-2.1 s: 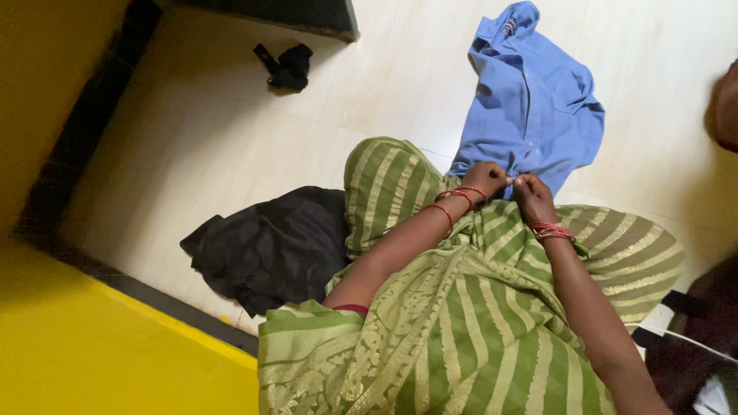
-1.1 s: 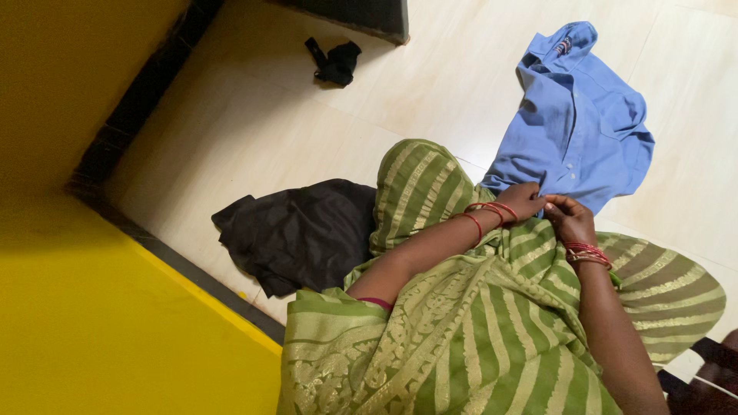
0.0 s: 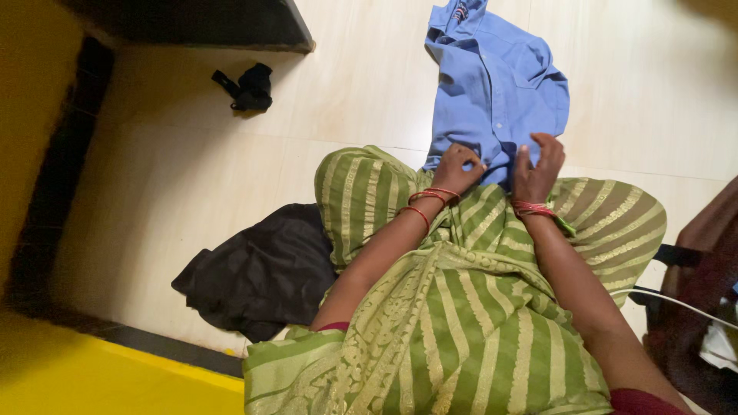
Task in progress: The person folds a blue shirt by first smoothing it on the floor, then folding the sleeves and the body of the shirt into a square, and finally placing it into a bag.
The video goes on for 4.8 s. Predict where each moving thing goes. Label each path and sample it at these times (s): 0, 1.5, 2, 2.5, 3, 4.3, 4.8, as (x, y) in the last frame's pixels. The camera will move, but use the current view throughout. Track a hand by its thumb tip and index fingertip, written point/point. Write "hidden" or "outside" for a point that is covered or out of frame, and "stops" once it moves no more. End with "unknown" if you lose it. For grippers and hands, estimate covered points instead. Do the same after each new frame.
left hand: (482, 168)/(475, 165) (489, 181)/(480, 181) (490, 172)/(475, 172) (482, 169)/(472, 168) (479, 173)/(472, 174) (475, 166)/(465, 167) (486, 194)/(480, 191)
right hand: (523, 152)/(530, 140) (492, 172)/(495, 171) (494, 168)/(493, 172) (483, 172)/(482, 176) (483, 177)/(482, 179) (527, 163)/(533, 159) (486, 163)/(489, 159)

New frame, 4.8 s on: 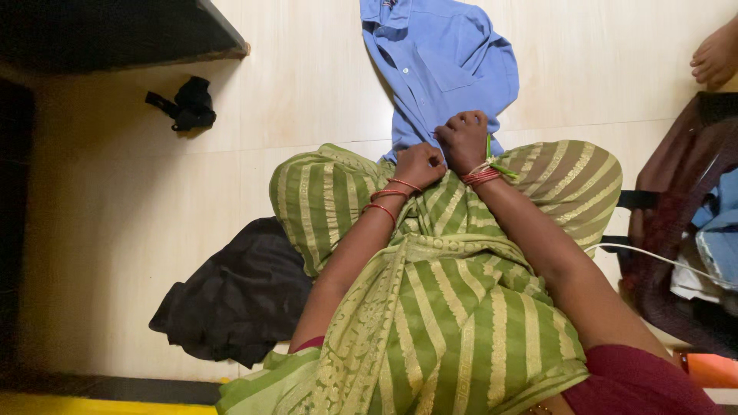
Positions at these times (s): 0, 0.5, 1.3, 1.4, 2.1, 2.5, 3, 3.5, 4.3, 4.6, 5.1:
blue button-up shirt: (441, 78) (445, 78) (440, 82) (439, 82) (449, 104) (434, 125) (429, 126) (455, 99) (495, 68) (457, 102) (440, 91)
left hand: (444, 167)/(438, 165) (434, 130)/(431, 126) (436, 137)/(425, 136) (436, 137)/(427, 132) (412, 98)/(401, 102) (373, 108)/(361, 100) (376, 118)/(358, 108) (391, 83)/(375, 61) (317, 90)/(312, 77) (293, 39)/(286, 41) (421, 145)/(418, 125)
right hand: (436, 136)/(438, 131) (455, 126)/(456, 128) (438, 142)/(439, 136) (450, 138)/(453, 131) (502, 58)/(524, 37) (442, 159)/(437, 155) (422, 101)/(447, 56) (498, 31)/(492, 3) outside (704, 9)/(702, 16) (443, 165)/(438, 146)

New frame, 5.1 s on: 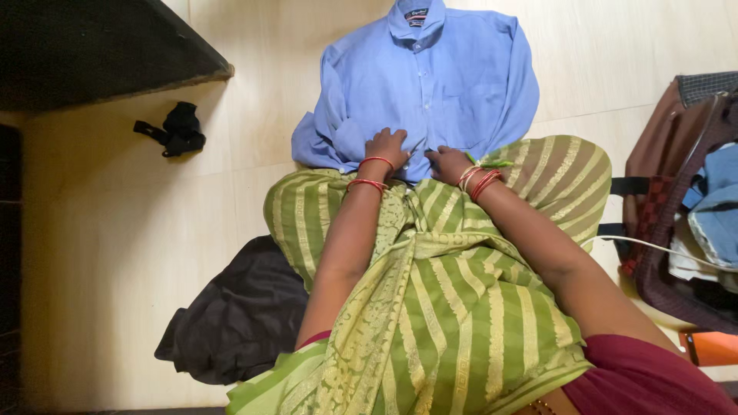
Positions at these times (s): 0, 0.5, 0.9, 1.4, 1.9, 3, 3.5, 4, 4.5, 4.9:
left hand: (408, 155)/(403, 136) (409, 134)/(408, 127) (419, 166)/(426, 163) (422, 174)/(424, 174) (425, 140)/(415, 146) (424, 139)/(416, 144) (423, 140)/(417, 146) (419, 142)/(416, 147) (422, 138)/(417, 143) (421, 136)/(417, 144)
right hand: (431, 173)/(425, 154) (440, 141)/(438, 136) (435, 139)/(439, 131) (432, 143)/(433, 141) (424, 142)/(427, 144) stops

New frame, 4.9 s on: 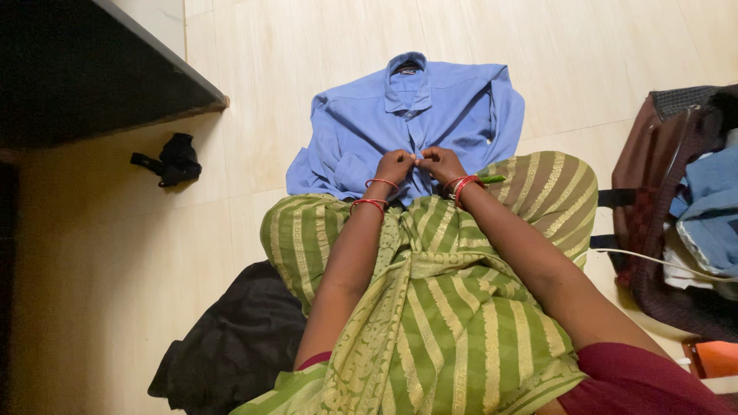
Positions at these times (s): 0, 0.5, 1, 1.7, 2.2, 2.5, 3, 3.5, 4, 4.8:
blue button-up shirt: (412, 133) (409, 136) (398, 134) (399, 132) (399, 131) (397, 131) (406, 127) (411, 128) (410, 133) (416, 145)
left hand: (414, 156)/(410, 164) (417, 161)/(410, 164) (373, 129)/(374, 131) (392, 160)/(390, 160) (397, 158)/(390, 151) (372, 140)/(378, 133) (431, 176)/(434, 169) (418, 210)/(405, 202) (410, 171)/(405, 139) (417, 202)/(416, 199)
right hand: (417, 161)/(418, 160) (416, 160)/(420, 158) (418, 165)/(422, 157) (420, 162)/(421, 159) (419, 161)/(416, 154) (420, 169)/(430, 160) (490, 134)/(484, 121) (483, 124)/(486, 123) (420, 168)/(418, 151) (429, 160)/(431, 156)

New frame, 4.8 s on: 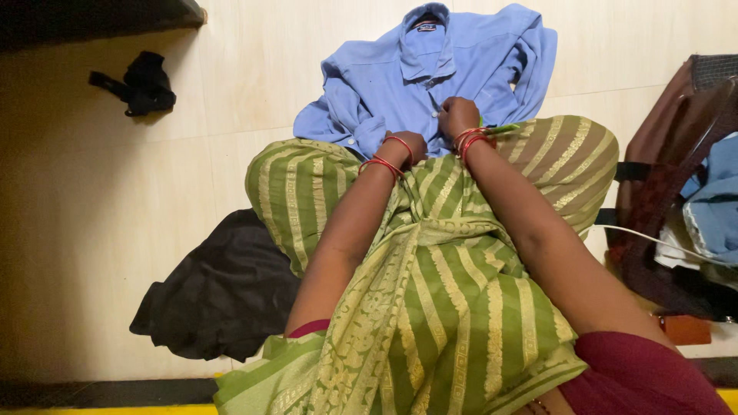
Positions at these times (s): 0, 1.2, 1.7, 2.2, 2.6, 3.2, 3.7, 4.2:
left hand: (424, 159)/(423, 155) (422, 123)/(418, 127) (418, 111)/(416, 110) (420, 106)/(415, 110) (420, 105)/(416, 108) (419, 109)/(419, 113) (421, 106)/(418, 111) (418, 91)/(412, 88)
right hand: (441, 113)/(444, 109) (421, 124)/(422, 123) (423, 115)/(423, 114) (431, 107)/(431, 106) (435, 101)/(430, 106) (425, 113)/(429, 112) (424, 112)/(428, 109) (465, 75)/(487, 44)

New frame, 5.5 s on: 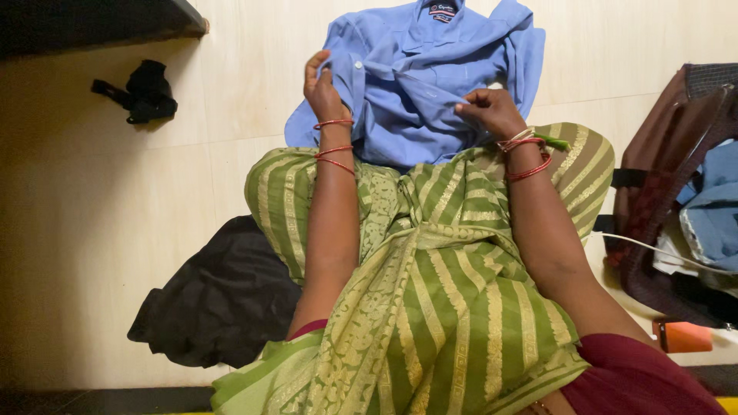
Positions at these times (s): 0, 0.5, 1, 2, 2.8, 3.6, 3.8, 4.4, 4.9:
left hand: (330, 69)/(325, 51) (416, 106)/(402, 83) (403, 119)/(408, 83) (423, 113)/(424, 100) (422, 110)/(422, 98) (428, 116)/(426, 102) (426, 118)/(428, 94) (428, 118)/(427, 107) (430, 119)/(430, 107)
right hand: (457, 108)/(461, 109) (468, 104)/(460, 88) (439, 118)/(450, 122) (436, 107)/(439, 120) (427, 121)/(434, 121) (427, 120)/(439, 116) (430, 121)/(434, 117) (435, 113)/(437, 112) (439, 109)/(441, 107)

